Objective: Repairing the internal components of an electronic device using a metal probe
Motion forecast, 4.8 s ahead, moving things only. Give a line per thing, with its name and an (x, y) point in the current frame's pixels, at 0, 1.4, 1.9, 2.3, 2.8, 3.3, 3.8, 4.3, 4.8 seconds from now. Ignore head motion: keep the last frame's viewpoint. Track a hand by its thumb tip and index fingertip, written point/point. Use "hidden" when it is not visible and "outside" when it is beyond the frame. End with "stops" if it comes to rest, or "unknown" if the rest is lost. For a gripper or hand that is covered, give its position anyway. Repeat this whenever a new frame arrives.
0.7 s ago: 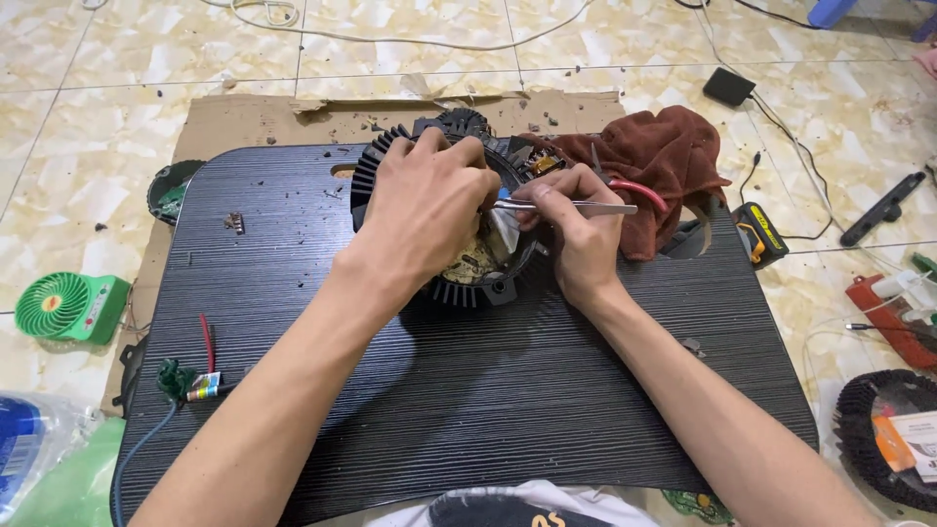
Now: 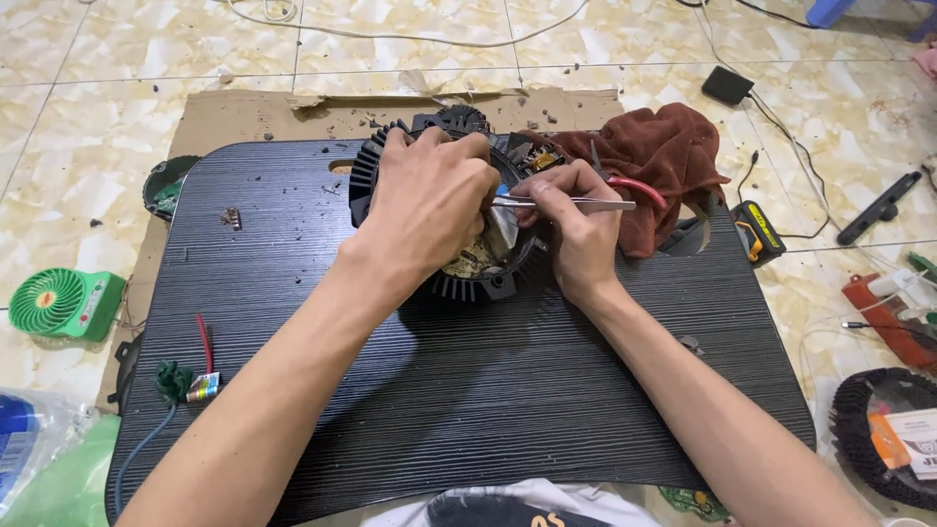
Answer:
metal tweezers probe: (568, 203) (543, 249) (547, 265) (525, 241) (534, 242) (545, 227) (547, 227) (548, 197) (561, 177)
left hand: (468, 208)/(472, 189) (390, 153)/(402, 116) (381, 153)/(391, 135) (377, 161)/(373, 145) (389, 173)/(389, 149) (387, 183)/(394, 151) stops
right hand: (536, 180)/(547, 204) (493, 226)/(496, 221) (518, 243)/(499, 236) (515, 232)/(484, 212) (507, 228)/(493, 217) (511, 223)/(501, 217) (517, 228)/(511, 220) (511, 203)/(548, 189) (518, 174)/(540, 164)

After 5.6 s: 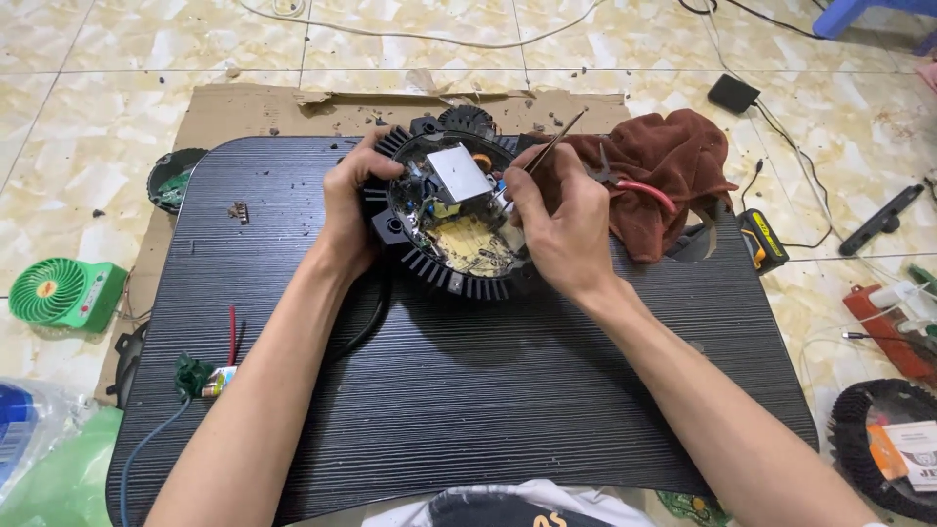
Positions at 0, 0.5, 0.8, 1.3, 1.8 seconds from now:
metal tweezers probe: (542, 154) (538, 161) (521, 131) (531, 142) (542, 238)
right hand: (508, 168)/(509, 165) (506, 174)/(515, 171) (498, 155)/(506, 144) (495, 162)/(508, 151) (502, 232)/(519, 227)

